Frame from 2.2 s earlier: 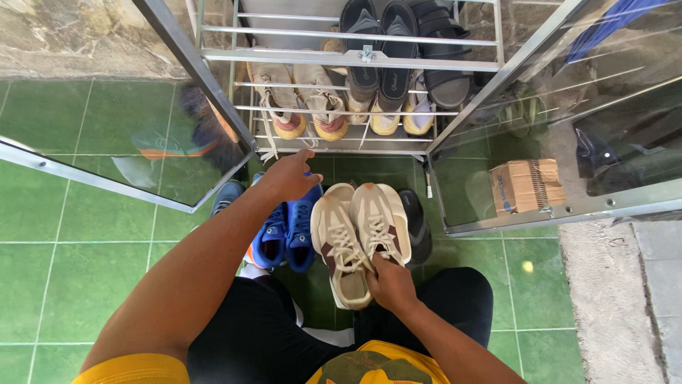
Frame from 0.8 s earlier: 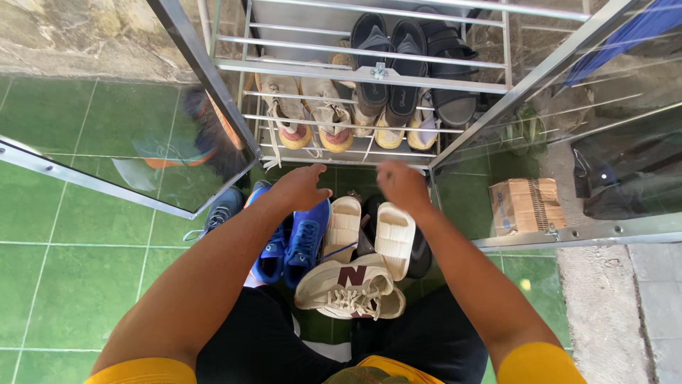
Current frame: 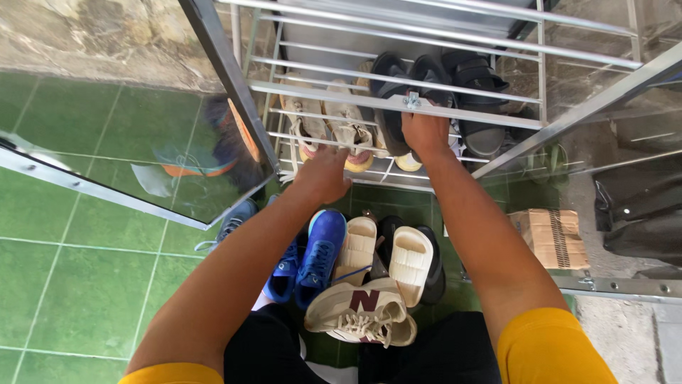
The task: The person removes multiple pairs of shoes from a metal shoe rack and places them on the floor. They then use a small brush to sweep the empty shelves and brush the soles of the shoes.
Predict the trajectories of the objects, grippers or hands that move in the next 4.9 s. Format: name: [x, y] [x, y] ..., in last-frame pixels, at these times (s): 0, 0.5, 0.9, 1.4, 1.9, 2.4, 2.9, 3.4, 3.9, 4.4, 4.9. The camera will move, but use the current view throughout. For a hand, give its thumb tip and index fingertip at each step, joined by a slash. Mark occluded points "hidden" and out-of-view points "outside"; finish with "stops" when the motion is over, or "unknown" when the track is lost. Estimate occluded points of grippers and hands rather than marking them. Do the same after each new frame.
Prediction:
black flip-flops: [407, 98] [402, 201] [408, 275] [478, 278] [491, 259] [473, 255] [486, 273] stops
black strap sandals: [476, 98] [476, 98] [476, 98] [476, 98] [476, 98] [476, 98] [476, 98] [484, 90] [467, 115] [456, 152] [434, 168]
left hand: [350, 182]/[345, 150] [334, 188]/[330, 184] [352, 211]/[349, 201] [388, 223]/[393, 199] [377, 218]/[380, 190] [373, 217]/[376, 190] [371, 218]/[372, 191] [367, 215]/[369, 187] [367, 215]/[368, 186] [362, 181]/[356, 165] [374, 131]/[368, 138]
right hand: [405, 106]/[411, 96] [404, 220]/[398, 204] [417, 292]/[409, 276] [476, 281]/[476, 267] [486, 261]/[484, 253] [475, 258]/[475, 245] [473, 194]/[474, 194] [487, 134]/[481, 141] [484, 180]/[475, 183] [505, 211]/[497, 216] [495, 213]/[487, 219]

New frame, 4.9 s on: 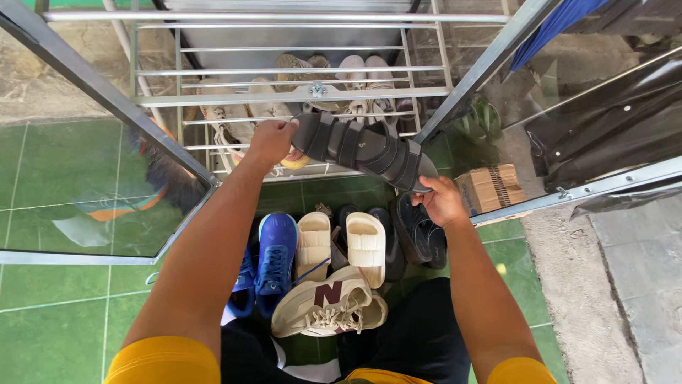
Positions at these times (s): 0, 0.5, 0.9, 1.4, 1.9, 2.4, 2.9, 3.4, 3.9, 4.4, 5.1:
black strap sandals: [362, 147] [380, 175] [394, 177] [392, 176] [389, 171] [385, 176] [387, 179] [385, 190] [412, 232] [403, 248] [379, 216]
left hand: [296, 124]/[294, 132] [297, 146]/[301, 161] [299, 145]/[303, 161] [295, 138]/[304, 150] [285, 128]/[302, 122] [271, 132]/[294, 121] [278, 137]/[301, 127] [308, 150]/[321, 140] [325, 174]/[309, 147] [287, 183]/[266, 149] [249, 181]/[236, 147]
right hand: [427, 178]/[422, 185] [470, 183]/[446, 200] [500, 187]/[458, 202] [474, 204]/[451, 211] [441, 223]/[438, 218] [442, 224]/[441, 202] [445, 229]/[445, 203] [425, 230]/[428, 199] [428, 263]/[426, 259] [423, 255]/[431, 242] [304, 184]/[298, 158]

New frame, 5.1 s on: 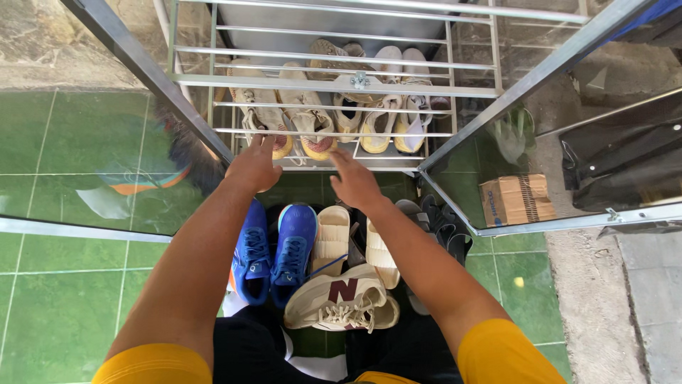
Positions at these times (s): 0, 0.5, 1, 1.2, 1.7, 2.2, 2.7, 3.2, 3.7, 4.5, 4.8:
white sneaker with pink heel: [259, 109] [259, 125] [264, 174] [243, 198] [179, 273] [174, 286] stops
white sneaker with pink heel: [308, 113] [305, 124] [315, 176] [302, 194] [212, 253] [211, 261] stops
beige mesh sneaker: [341, 70] [341, 70] [341, 70] [341, 70] [341, 70] [341, 70] [341, 70] [341, 70] [341, 70] [338, 125] [343, 128]
beige mesh sneaker: [348, 111] [348, 111] [348, 111] [348, 111] [348, 111] [348, 111] [348, 111] [355, 115] [351, 137] [344, 160] [347, 163]
left hand: [279, 171]/[268, 135] [281, 161]/[266, 150] [273, 173]/[252, 167] [250, 184]/[226, 175] [177, 286]/[167, 279] [184, 271]/[169, 266] [297, 193]/[285, 170] [310, 219]/[304, 193] [307, 219]/[300, 198] [318, 164]/[302, 145] [351, 179]/[335, 159]
right hand: [333, 179]/[330, 152] [320, 163]/[326, 150] [326, 186]/[336, 183] [316, 208]/[321, 203] [230, 303]/[211, 286] [273, 249]/[260, 241] [363, 162]/[384, 128] [355, 139]/[376, 108] [347, 147]/[357, 135] [386, 135]/[377, 136] [374, 133]/[365, 143]

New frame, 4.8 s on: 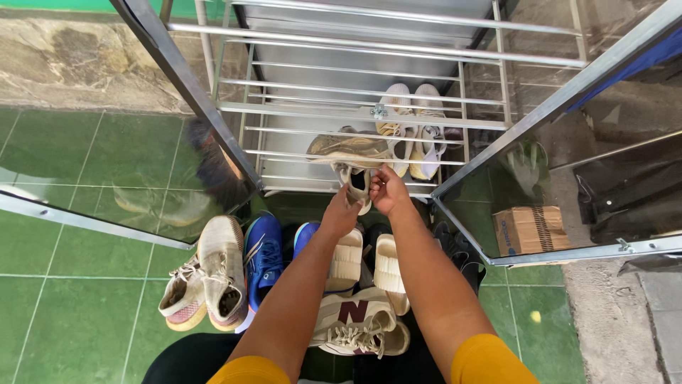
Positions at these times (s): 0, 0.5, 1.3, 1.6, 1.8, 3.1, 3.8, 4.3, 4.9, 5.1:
beige mesh sneaker: [352, 150] [352, 155] [355, 150] [346, 154] [343, 151] [312, 147] [327, 192] [358, 235] [376, 303] [377, 306]
beige mesh sneaker: [356, 183] [354, 187] [358, 183] [358, 189] [358, 189] [359, 175] [369, 191] [413, 234] [414, 293] [413, 296]
left hand: [360, 199]/[345, 179] [343, 189]/[345, 190] [363, 184]/[346, 164] [356, 176]/[346, 165] [344, 165]/[336, 163] [338, 181]/[323, 146] [349, 224]/[351, 187] [370, 288]/[386, 249] [390, 380]/[398, 321] [400, 363]/[395, 317]
right hand: [383, 156]/[374, 165] [386, 163]/[378, 171] [385, 164]/[383, 162] [378, 161]/[373, 165] [376, 164]/[370, 167] [357, 204]/[366, 184] [364, 229]/[376, 213] [414, 288]/[425, 278] [401, 372]/[407, 350] [404, 357]/[410, 337]

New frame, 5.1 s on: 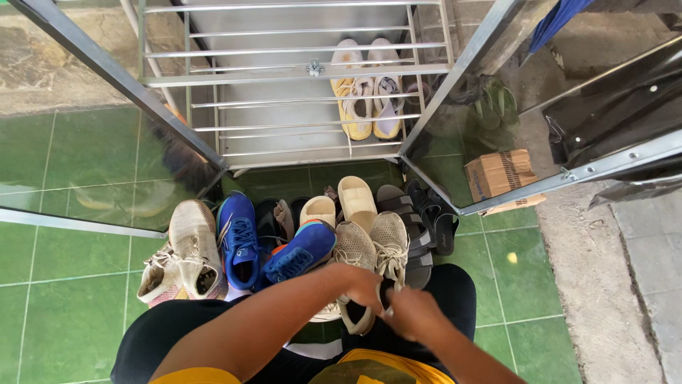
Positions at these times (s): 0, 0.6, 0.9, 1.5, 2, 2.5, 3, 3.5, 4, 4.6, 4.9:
white and yellow sneaker: [353, 91] [353, 91] [353, 91] [319, 143] [311, 156] [394, 217] [529, 293] [483, 270] [479, 265] stops
white and yellow sneaker: [387, 90] [387, 90] [387, 86] [355, 141] [356, 132] [427, 184] [564, 279] [525, 269] [519, 271] stops
small black object: hidden hidden hidden hidden hidden [393, 125] [393, 125] [393, 125] [393, 125] [385, 130] [401, 161]
left hand: [379, 316]/[375, 276] [345, 195]/[339, 164] [345, 191]/[339, 161] [342, 183]/[327, 158] [326, 173]/[328, 165] [365, 171]/[369, 167] [348, 184]/[350, 167] [326, 191]/[329, 166] [312, 191]/[315, 166] [330, 209]/[329, 189] [336, 205]/[334, 183]
right hand: [384, 311]/[390, 292] [364, 131]/[397, 99] [368, 115]/[402, 107] [355, 166]/[379, 144] [357, 178]/[365, 162] [450, 212]/[447, 198] [578, 311]/[588, 307] [505, 300]/[508, 293] [410, 194]/[408, 180] [386, 159]/[391, 148] [410, 183]/[412, 183]

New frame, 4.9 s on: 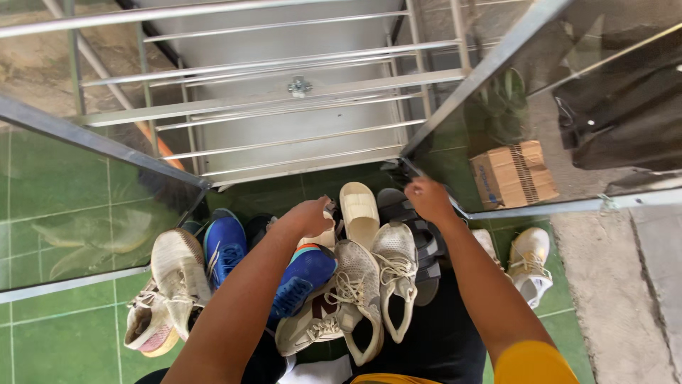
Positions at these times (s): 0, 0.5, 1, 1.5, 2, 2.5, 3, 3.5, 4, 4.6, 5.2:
small black object: [399, 172] [494, 239] [486, 252] [486, 252] [486, 252] [486, 252] hidden hidden hidden hidden hidden
small red brush: hidden hidden hidden hidden hidden [533, 48] outside outside outside [328, 112] [300, 113]
left hand: [331, 224]/[327, 199] [337, 222]/[336, 191] [327, 216]/[325, 184] [319, 229]/[308, 206] [288, 213]/[283, 182] [283, 146]/[271, 106] [273, 163]/[244, 99] [273, 168]/[244, 101] [254, 172]/[215, 109] [199, 156]/[177, 122] [187, 163]/[170, 131]
right hand: [408, 191]/[410, 189] [499, 266]/[496, 259] [496, 312]/[502, 309] [525, 281]/[530, 273] [556, 290]/[563, 277] [552, 134]/[568, 94] outside outside outside [392, 102]/[381, 107] [328, 121]/[315, 124]

